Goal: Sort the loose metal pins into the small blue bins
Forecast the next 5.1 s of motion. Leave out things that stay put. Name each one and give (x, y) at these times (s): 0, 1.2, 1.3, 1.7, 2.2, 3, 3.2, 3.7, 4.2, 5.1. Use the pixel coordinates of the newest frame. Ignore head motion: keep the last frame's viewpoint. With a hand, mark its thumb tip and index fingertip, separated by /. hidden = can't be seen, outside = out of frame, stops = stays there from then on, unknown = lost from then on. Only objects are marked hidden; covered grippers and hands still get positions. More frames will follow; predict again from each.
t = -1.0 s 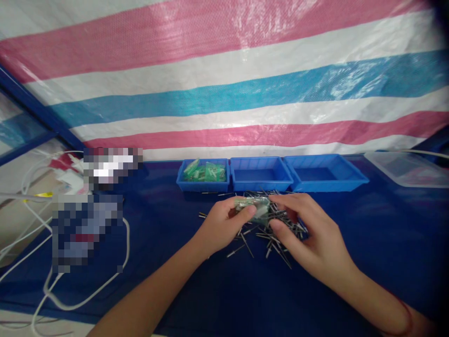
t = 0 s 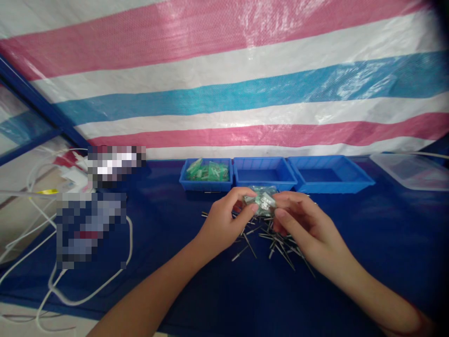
small clear green plastic packet: (262, 201) (211, 171) stops
left hand: (257, 208)/(257, 197) (249, 209)/(251, 203) (249, 211)/(252, 205) (247, 212)/(257, 203) (253, 214)/(259, 207) (255, 216)/(258, 212) stops
right hand: (277, 213)/(274, 201) (261, 225)/(255, 203) (260, 226)/(256, 206) (260, 222)/(257, 203) (267, 212)/(269, 201) (268, 203)/(272, 200) (269, 202)/(271, 200) (272, 200)/(266, 203) (274, 204)/(260, 197) (271, 197)/(272, 192)

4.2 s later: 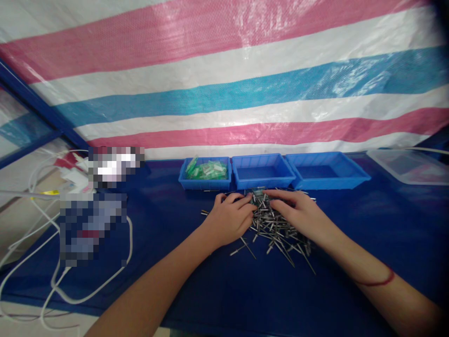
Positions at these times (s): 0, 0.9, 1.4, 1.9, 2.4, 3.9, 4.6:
small clear green plastic packet: (260, 198) (265, 192) (265, 192) (253, 197) (266, 206) (218, 168) (210, 170)
left hand: (253, 216)/(258, 211) (255, 216)/(258, 211) (255, 207)/(250, 188) (251, 200)/(251, 197) (264, 220)/(272, 212) (213, 172)/(207, 161) (201, 170)/(200, 165)
right hand: (272, 201)/(259, 195) (269, 194)/(270, 189) (279, 193)/(276, 189) (276, 199)/(275, 208) (272, 204)/(267, 212) (274, 215)/(262, 203) (271, 218)/(258, 204)

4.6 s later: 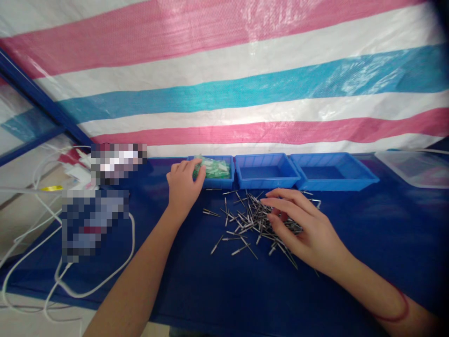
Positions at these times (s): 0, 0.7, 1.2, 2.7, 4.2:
left hand: (204, 168)/(202, 163) (209, 172)/(212, 164) (232, 185)/(232, 174) (256, 229)/(257, 213) (239, 212)/(223, 193)
right hand: (274, 219)/(261, 204) (271, 219)/(259, 205) (261, 233)/(258, 201) (267, 226)/(261, 219) (285, 220)/(282, 196)

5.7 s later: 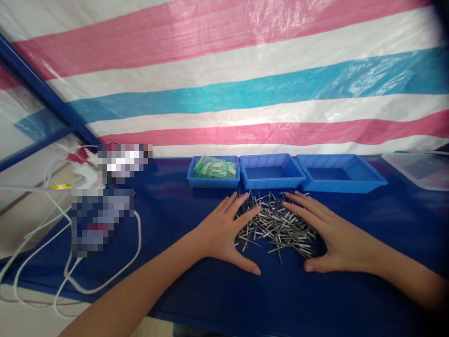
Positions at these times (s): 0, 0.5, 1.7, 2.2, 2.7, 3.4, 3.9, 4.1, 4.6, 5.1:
left hand: (258, 282)/(261, 208) (273, 278)/(271, 208) (269, 238)/(266, 210) (275, 249)/(269, 207) (272, 243)/(270, 209) (255, 279)/(256, 215) (264, 274)/(264, 208) (270, 275)/(269, 207) (273, 269)/(268, 203) (280, 276)/(276, 205)
right hand: (304, 266)/(285, 205) (288, 269)/(270, 209) (269, 226)/(262, 213) (269, 240)/(265, 212) (272, 228)/(265, 210) (319, 302)/(306, 233) (301, 267)/(292, 209) (294, 266)/(279, 203) (274, 255)/(265, 201) (264, 239)/(258, 198)

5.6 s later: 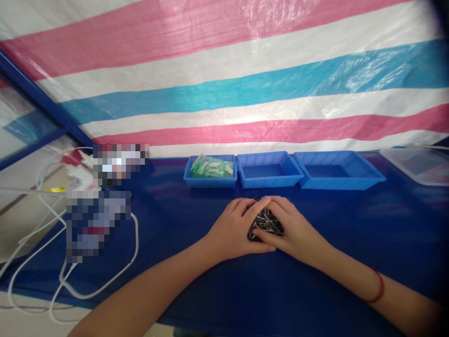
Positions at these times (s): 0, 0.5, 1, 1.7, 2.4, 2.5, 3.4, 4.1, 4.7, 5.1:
left hand: (277, 254)/(270, 200) (274, 243)/(269, 199) (275, 248)/(264, 198) (273, 245)/(257, 196) (272, 245)/(259, 199) (275, 246)/(261, 199) (275, 249)/(262, 200) (275, 247)/(263, 200) (273, 242)/(264, 200) (262, 221)/(264, 199)
right hand: (258, 230)/(256, 210) (263, 220)/(255, 209) (255, 229)/(251, 209) (258, 229)/(256, 204) (259, 231)/(256, 204) (265, 220)/(264, 199) (281, 185)/(271, 180) (294, 185)/(298, 172) (282, 211)/(283, 185) (257, 234)/(251, 206)

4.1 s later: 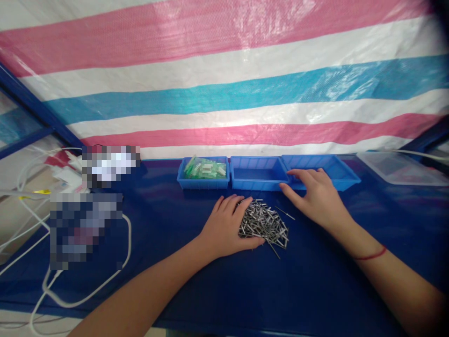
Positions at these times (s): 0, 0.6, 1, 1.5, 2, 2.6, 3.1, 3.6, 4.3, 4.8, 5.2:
pile of metal pins: (262, 223) (262, 223) (255, 220) (252, 213) stops
single metal pin: hidden hidden hidden hidden hidden hidden hidden hidden (252, 213) (253, 216) (259, 191)
left hand: (266, 245)/(254, 200) (263, 240)/(255, 201) (253, 221)/(255, 200) (247, 208)/(250, 193) (236, 204)/(243, 198) (244, 214)/(251, 204) (249, 218)/(257, 211) (251, 218)/(252, 213) (253, 219)/(252, 216) (254, 220)/(251, 218) (249, 212)/(247, 202)
right hand: (283, 186)/(286, 174) (272, 210)/(272, 186) (249, 233)/(243, 206) (254, 206)/(245, 199) (272, 211)/(264, 209) (262, 218)/(259, 219) (257, 217)/(257, 219) (260, 218)/(254, 217) (257, 218)/(255, 215) (261, 220)/(251, 215) (270, 198)/(264, 198)

